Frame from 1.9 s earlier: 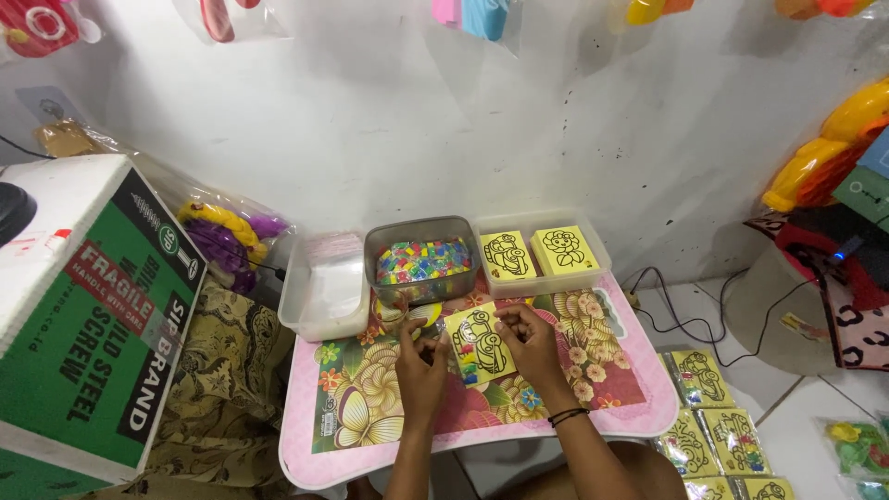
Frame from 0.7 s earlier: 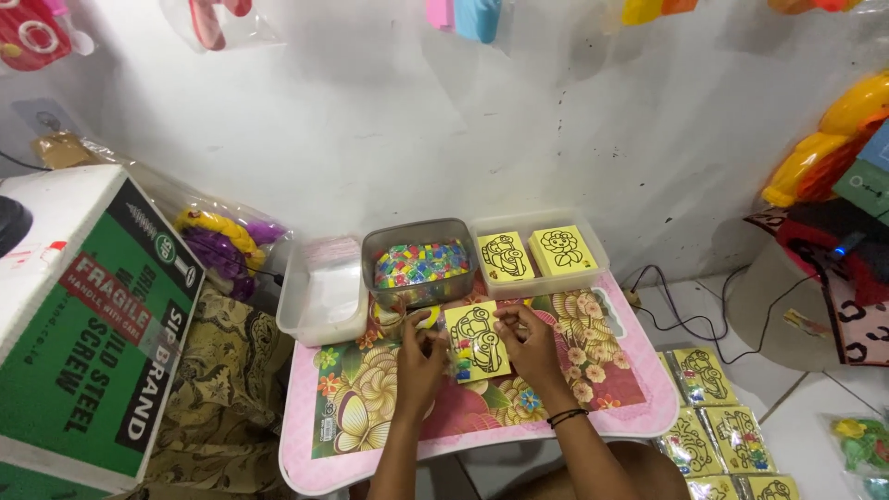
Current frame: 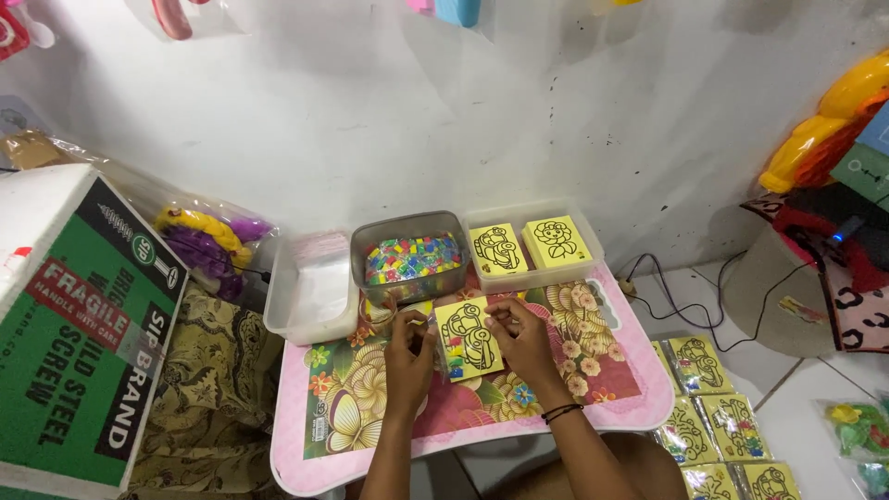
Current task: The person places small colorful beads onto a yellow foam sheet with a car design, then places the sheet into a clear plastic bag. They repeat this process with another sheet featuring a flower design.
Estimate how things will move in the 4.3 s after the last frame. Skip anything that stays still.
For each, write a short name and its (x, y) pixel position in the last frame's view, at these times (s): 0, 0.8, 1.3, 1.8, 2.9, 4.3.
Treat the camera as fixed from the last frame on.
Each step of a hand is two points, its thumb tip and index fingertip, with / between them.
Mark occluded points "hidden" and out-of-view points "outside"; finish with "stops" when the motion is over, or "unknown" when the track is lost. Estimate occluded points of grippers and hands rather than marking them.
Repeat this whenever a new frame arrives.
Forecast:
left hand: (433, 328)/(428, 323) (420, 323)/(430, 331) (422, 327)/(429, 330) (418, 326)/(431, 335) (430, 327)/(438, 338) (425, 326)/(423, 359)

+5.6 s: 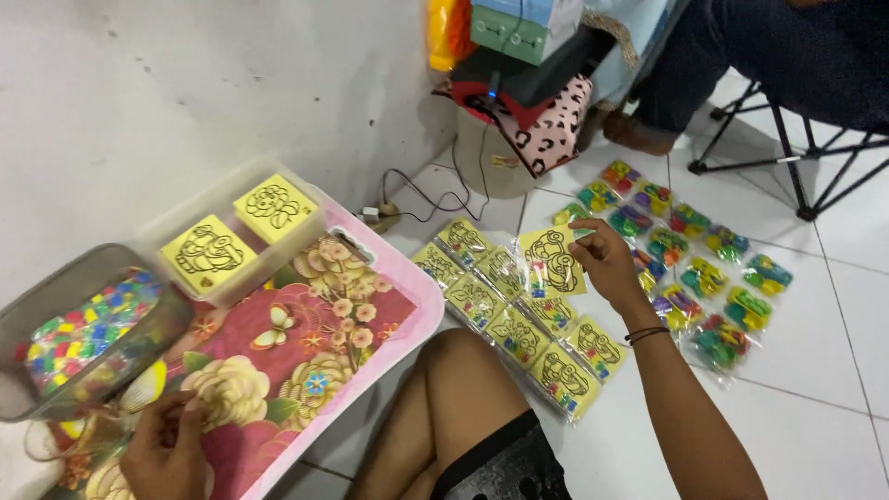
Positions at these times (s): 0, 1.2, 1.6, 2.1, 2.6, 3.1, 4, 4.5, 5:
bagged yellow car sheet with beads: (551, 261) (586, 328) (548, 331) (501, 331) (499, 333) (502, 333) (502, 336) (504, 336) (499, 342)
left hand: (189, 400)/(188, 395) (172, 429)/(170, 417) (172, 424)/(169, 419) (165, 420)/(164, 415) (167, 417)/(167, 413) stops
right hand: (570, 243)/(568, 229) (603, 300)/(594, 296) (567, 311)/(557, 306) (503, 326)/(502, 316) (492, 351)/(486, 331) (506, 335)/(504, 309) (502, 331)/(506, 311) (510, 326)/(510, 297) (423, 280)/(417, 249)

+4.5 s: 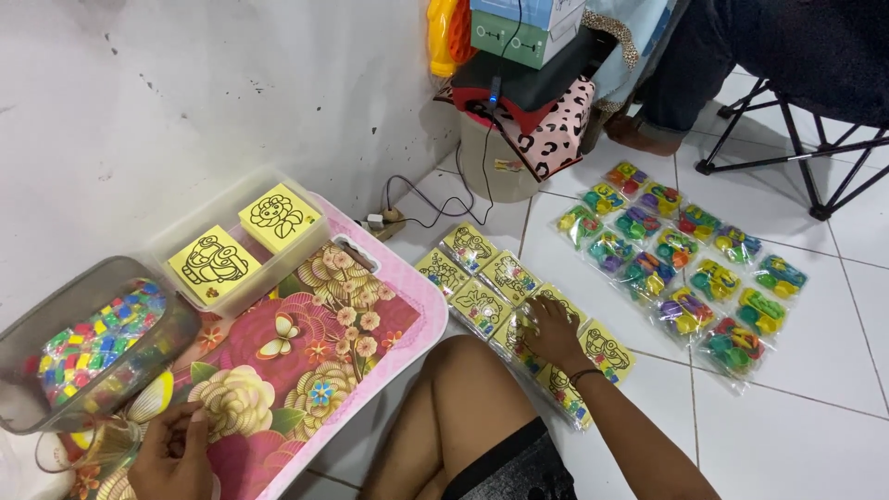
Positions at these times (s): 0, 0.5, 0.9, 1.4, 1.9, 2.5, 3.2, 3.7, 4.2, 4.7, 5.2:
clear plastic bag: hidden hidden hidden hidden hidden hidden hidden outside outside (228, 372) (214, 367)
left hand: (197, 412)/(199, 405) (197, 414)/(200, 404) (190, 416)/(197, 405) (199, 410)/(195, 410) (162, 427)/(147, 455) outside outside outside outside (225, 454)/(235, 410) (206, 434)/(187, 398)
right hand: (526, 328)/(526, 299) (442, 281)/(437, 250) (263, 354)/(237, 344) (207, 367)/(250, 372) (217, 347)/(259, 348) (213, 347)/(260, 346) (220, 341)/(265, 344) (215, 345)/(261, 348) (222, 335)/(267, 338) (245, 313)/(231, 358) (231, 336)/(242, 352)

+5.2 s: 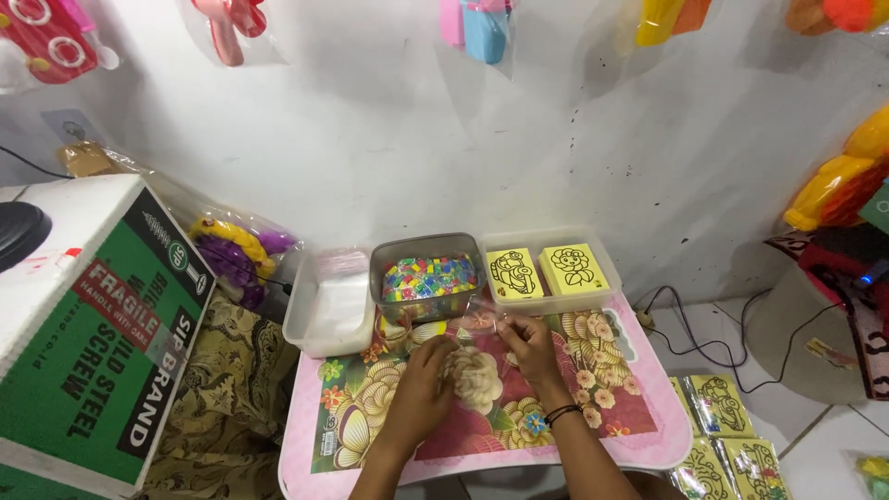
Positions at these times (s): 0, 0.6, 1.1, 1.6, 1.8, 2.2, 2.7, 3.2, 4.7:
clear plastic bag: (479, 337) (477, 346) stops
left hand: (450, 378)/(458, 345) (461, 367)/(458, 349) (449, 361)/(451, 356) (442, 358)/(449, 360) (443, 359)/(447, 358) (443, 361)/(448, 354) (439, 360)/(448, 356) (446, 366)/(454, 365) (438, 358)/(440, 368)
right hand: (498, 325)/(497, 341) (498, 329)/(499, 334) (498, 329)/(496, 329) (501, 325)/(502, 329) (502, 326)/(504, 331) (513, 328)/(508, 336) (504, 332)/(504, 340) (498, 332)/(488, 346) (526, 316)/(499, 319)

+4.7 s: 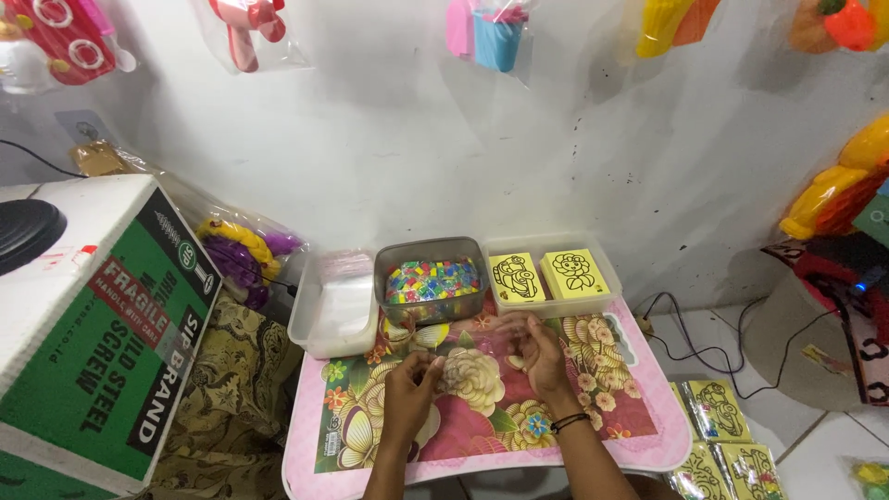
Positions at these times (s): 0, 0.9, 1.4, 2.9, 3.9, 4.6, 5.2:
yellow flower sheet: (576, 272) (576, 272) (576, 272) (572, 264) (570, 271) (555, 327) (561, 341)
clear plastic bag: (478, 353) (474, 356) (477, 362) (464, 368) (471, 367) stops
right hand: (530, 319)/(503, 321) (537, 315)/(523, 334) (539, 314)/(524, 331) (574, 285)/(575, 286) (601, 271)/(586, 263) (569, 330)/(594, 306) (575, 333)/(592, 316)

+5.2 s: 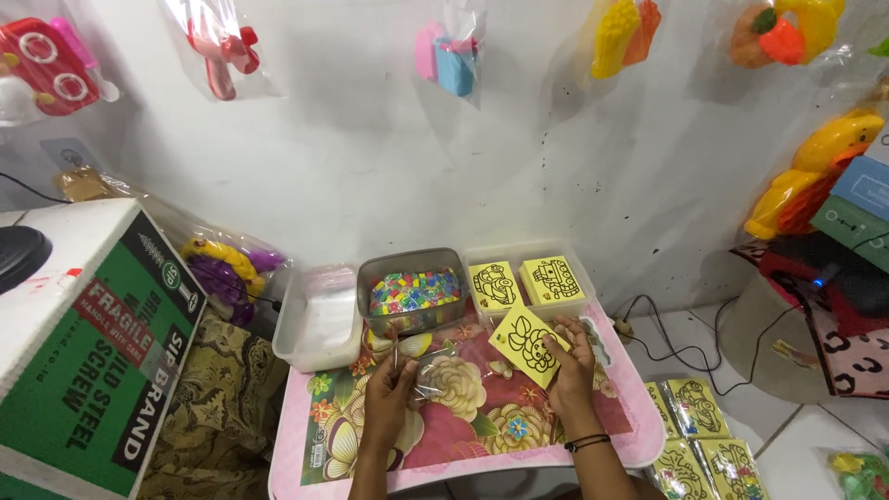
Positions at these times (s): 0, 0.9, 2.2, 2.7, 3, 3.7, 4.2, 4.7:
yellow flower sheet: (529, 346) (523, 354) (511, 368) (503, 369) (496, 363) (471, 367) (461, 373) (455, 376)
clear plastic bag: (449, 372) (452, 377) (460, 378) (462, 373) (466, 369) (476, 367) (469, 371) (465, 374)
left hand: (413, 363)/(420, 367) (416, 363)/(422, 366) (428, 368)/(424, 385) (429, 369)/(432, 373) (429, 369)/(429, 379) stops
right hand: (543, 338)/(559, 320) (535, 342)/(548, 323) (507, 355)/(518, 329) (510, 356)/(518, 328) (509, 356)/(521, 321) (510, 356)/(514, 327) (507, 360)/(507, 334) (503, 365)/(501, 337)

